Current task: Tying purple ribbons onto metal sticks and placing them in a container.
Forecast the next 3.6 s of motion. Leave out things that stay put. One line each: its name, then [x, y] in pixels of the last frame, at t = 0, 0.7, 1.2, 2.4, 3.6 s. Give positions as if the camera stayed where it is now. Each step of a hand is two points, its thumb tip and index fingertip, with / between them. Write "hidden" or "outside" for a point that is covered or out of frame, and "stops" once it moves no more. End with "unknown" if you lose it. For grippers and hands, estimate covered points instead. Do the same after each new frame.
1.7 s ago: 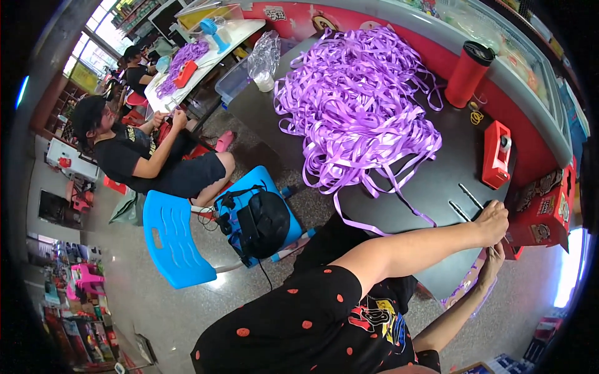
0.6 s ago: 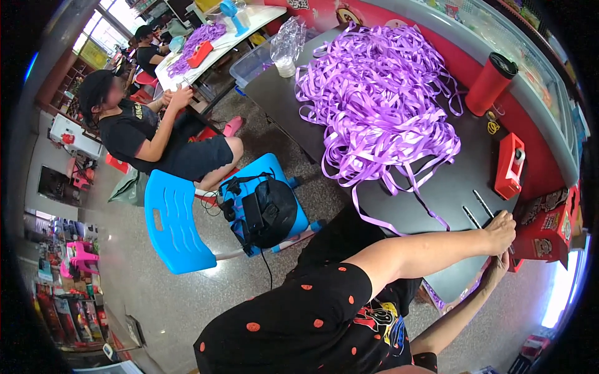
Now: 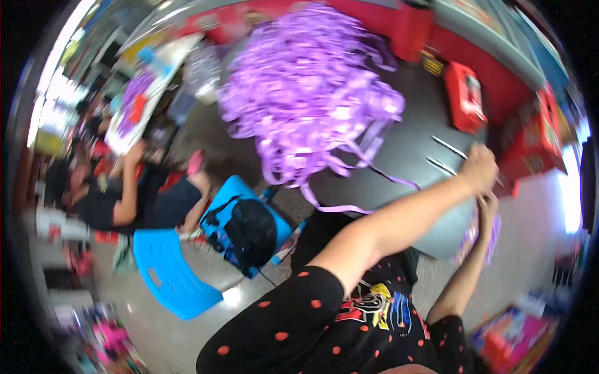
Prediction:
purple ribbon lanyard: hidden hidden [458, 200] [466, 235] [489, 153]
right hand: [478, 193]/[479, 190] [435, 224]/[435, 222] [425, 239]/[426, 236] [431, 306]/[441, 298] [509, 110]/[500, 105]

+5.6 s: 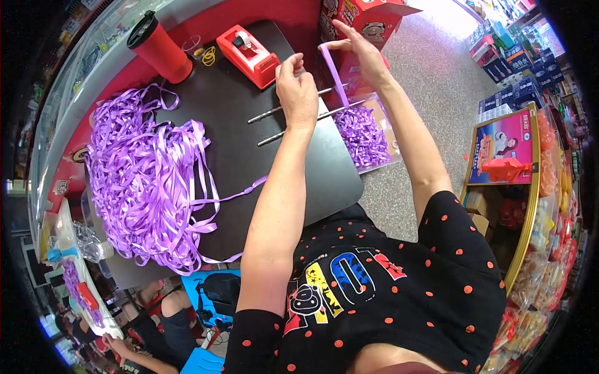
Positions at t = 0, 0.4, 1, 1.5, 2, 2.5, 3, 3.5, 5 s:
purple ribbon lanyard: [336, 79] [343, 96] [346, 106] [342, 98] [343, 98] [348, 98] [348, 94] [344, 93] [341, 96]
piece of clear tape: hidden hidden hidden hidden hidden [264, 43] [263, 41] [273, 59] [355, 97]
left hand: [306, 75]/[305, 58] [300, 72]/[301, 57] [351, 65]/[363, 75] [346, 97]/[370, 111] [332, 100]/[359, 96] [336, 98]/[362, 95] [335, 96]/[362, 96] [337, 96]/[365, 93] [346, 98]/[362, 95]
right hand: [354, 31]/[336, 23] [352, 70]/[342, 64] [372, 106]/[361, 108] [374, 90]/[362, 99] [370, 92]/[364, 94] [268, 41]/[274, 44] [268, 40]/[276, 44] [279, 52]/[288, 60] [361, 81]/[357, 98]

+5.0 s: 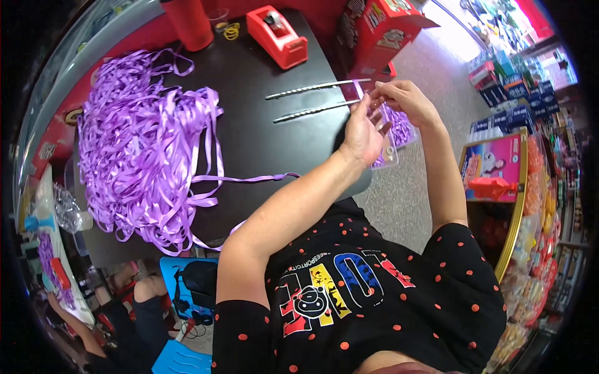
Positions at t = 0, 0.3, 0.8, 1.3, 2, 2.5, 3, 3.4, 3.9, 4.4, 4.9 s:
piece of clear tape: [371, 94] [385, 104] [384, 106] [387, 109] [362, 91] [362, 94] [358, 98] [359, 99] [361, 95] [365, 96] [357, 99]
left hand: [364, 93]/[378, 93] [378, 104]/[375, 99] [383, 110]/[372, 97] [383, 112]/[370, 98] [384, 115]/[372, 98] [386, 117]/[373, 101] [383, 117]/[372, 103] [382, 120]/[371, 104] [382, 126]/[366, 100] [384, 124]/[370, 100] [377, 121]/[372, 103]
right hand: [379, 80]/[372, 95] [392, 105]/[388, 116] [389, 109]/[383, 118] [394, 115]/[391, 115] [362, 90]/[363, 94] [367, 90]/[363, 98] [356, 97]/[344, 98] [360, 95]/[355, 97] [366, 90]/[362, 94] [371, 90]/[367, 94] [349, 98]/[343, 101]

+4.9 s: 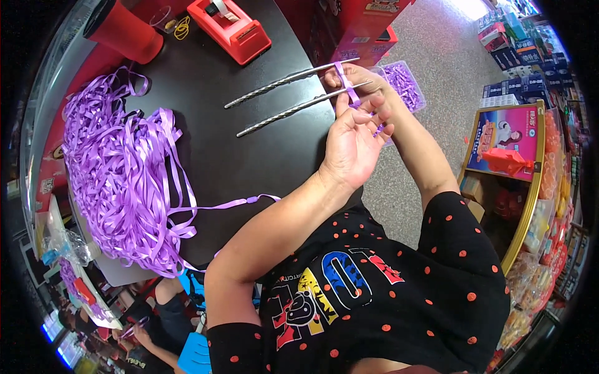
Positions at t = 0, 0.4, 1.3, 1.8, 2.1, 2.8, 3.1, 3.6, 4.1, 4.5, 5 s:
purple ribbon lanyard: [217, 207] [217, 207] [217, 207] [217, 207] [217, 207] [253, 170] [429, 106] [402, 121] [359, 59] [329, 72] [329, 74]
left hand: [367, 115]/[362, 88] [369, 114]/[362, 86] [375, 110]/[381, 96] [444, 225]/[443, 208] [438, 234]/[446, 222] [368, 127]/[351, 89] [419, 113]/[418, 121] [456, 57]/[446, 62] [361, 52]/[345, 51] [332, 42]/[329, 35] [331, 62]/[323, 59]
right hand: [334, 81]/[327, 83] [357, 73]/[358, 76] [355, 49]/[343, 34] [382, 49]/[382, 56] [342, 127]/[336, 137] [386, 134]/[383, 130] [448, 120]/[442, 118] [458, 68]/[439, 65] [373, 62]/[364, 65] [343, 67]/[335, 68] [338, 74]/[330, 74]

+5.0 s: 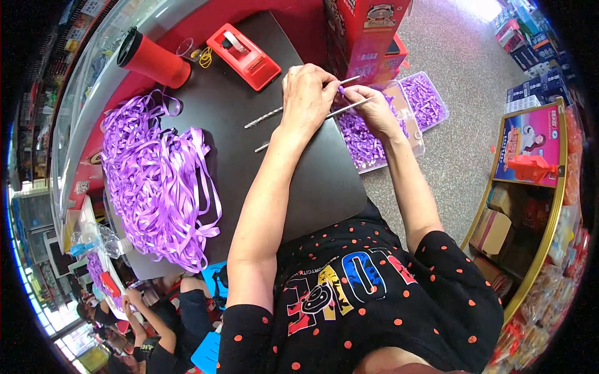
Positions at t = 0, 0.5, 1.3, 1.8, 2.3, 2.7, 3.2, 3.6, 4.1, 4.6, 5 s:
purple ribbon lanyard: [341, 93] [345, 91] [344, 111] [342, 126] [354, 130] [370, 148] [378, 155] [397, 121] [328, 50] [357, 96] [362, 122]
right hand: [345, 93]/[339, 93] [344, 89]/[338, 82] [353, 128]/[352, 123] [354, 151]/[353, 146] [372, 180]/[372, 174] [395, 221]/[396, 218] [406, 242]/[410, 233] [475, 187]/[486, 123] outside [326, 65]/[314, 64] [397, 160]/[391, 145]

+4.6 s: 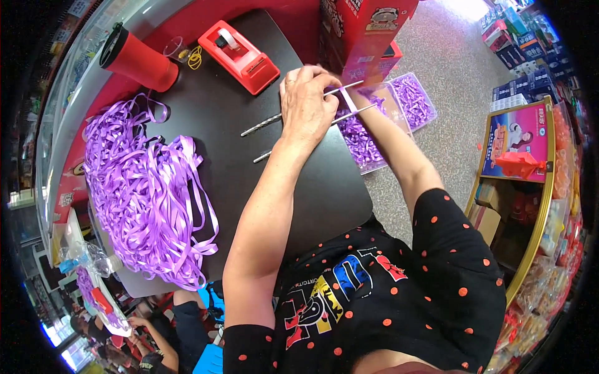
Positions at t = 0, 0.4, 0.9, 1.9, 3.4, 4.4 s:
purple ribbon lanyard: [348, 99] [356, 127] [365, 139] [335, 81] [345, 97] [349, 106]
right hand: [317, 67]/[303, 67] [393, 164]/[385, 149] [415, 197]/[405, 169] [348, 30]/[325, 24] [354, 84]/[340, 75] [381, 104]/[368, 99]

